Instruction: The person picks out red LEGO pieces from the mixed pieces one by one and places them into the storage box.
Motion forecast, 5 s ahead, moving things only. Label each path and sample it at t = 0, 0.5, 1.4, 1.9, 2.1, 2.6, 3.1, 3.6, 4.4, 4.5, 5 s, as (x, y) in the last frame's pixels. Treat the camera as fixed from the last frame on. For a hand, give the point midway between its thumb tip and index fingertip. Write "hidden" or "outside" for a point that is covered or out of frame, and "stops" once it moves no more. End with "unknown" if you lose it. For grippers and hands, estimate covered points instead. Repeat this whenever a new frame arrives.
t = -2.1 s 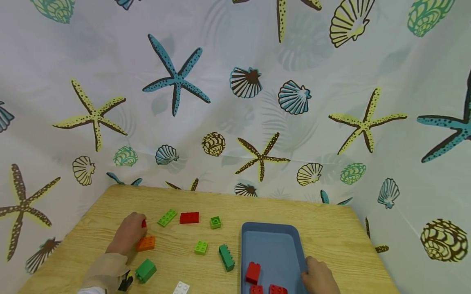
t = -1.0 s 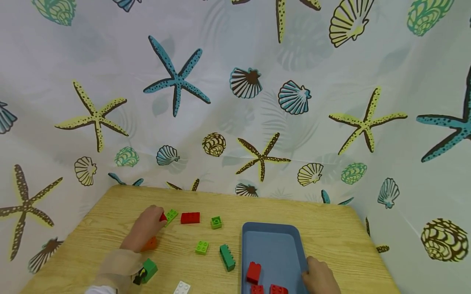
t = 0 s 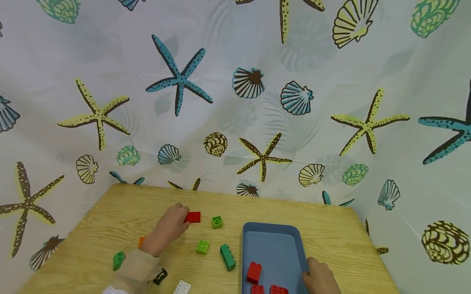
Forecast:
red LEGO brick: (186, 219) (198, 219) (217, 214) (232, 219) (236, 221) (247, 231) (255, 238) (258, 245) (259, 247) stops
left hand: (192, 218) (202, 218) (221, 210) (235, 215) (239, 217) (251, 226) (258, 234) (261, 241) stops

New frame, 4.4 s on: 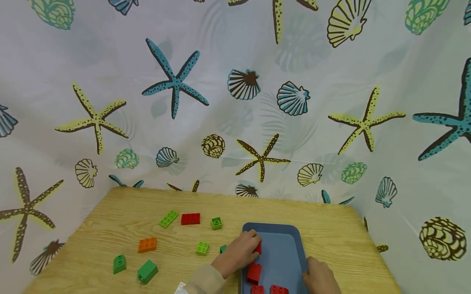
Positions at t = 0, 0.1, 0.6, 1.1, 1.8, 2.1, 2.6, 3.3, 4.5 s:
left hand: (261, 242) (261, 242) (260, 245) (258, 246) (258, 247) (258, 249) (258, 249) (263, 244) (245, 221)

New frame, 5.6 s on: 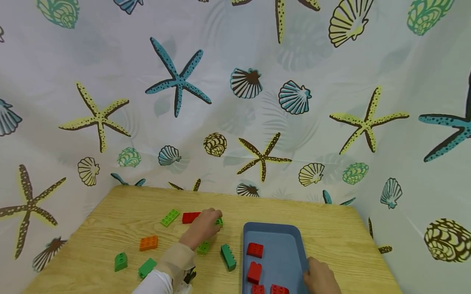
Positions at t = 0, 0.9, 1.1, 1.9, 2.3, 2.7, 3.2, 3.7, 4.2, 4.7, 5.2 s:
flat red LEGO brick: (190, 217) (190, 217) (190, 217) (190, 217) (190, 217) (198, 217) (197, 216) (198, 216) stops
left hand: (224, 219) (212, 217) (210, 216) (205, 218) stops

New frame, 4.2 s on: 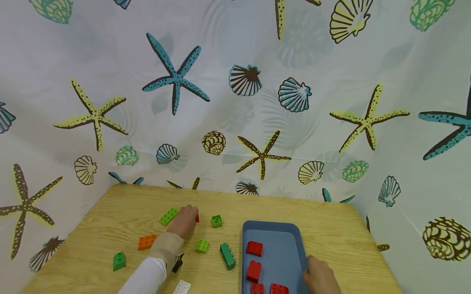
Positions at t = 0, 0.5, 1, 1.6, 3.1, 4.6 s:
flat red LEGO brick: (197, 218) (197, 219) (200, 218) (209, 212) (239, 215) (263, 240)
left hand: (198, 216) (198, 216) (200, 215) (209, 211) (235, 210) (259, 232)

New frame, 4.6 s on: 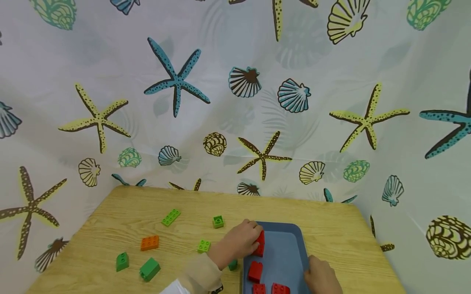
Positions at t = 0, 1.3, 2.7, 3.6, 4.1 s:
flat red LEGO brick: (261, 237) (274, 249) (281, 262) (282, 266) (282, 267)
left hand: (260, 232) (273, 245) (279, 257) stops

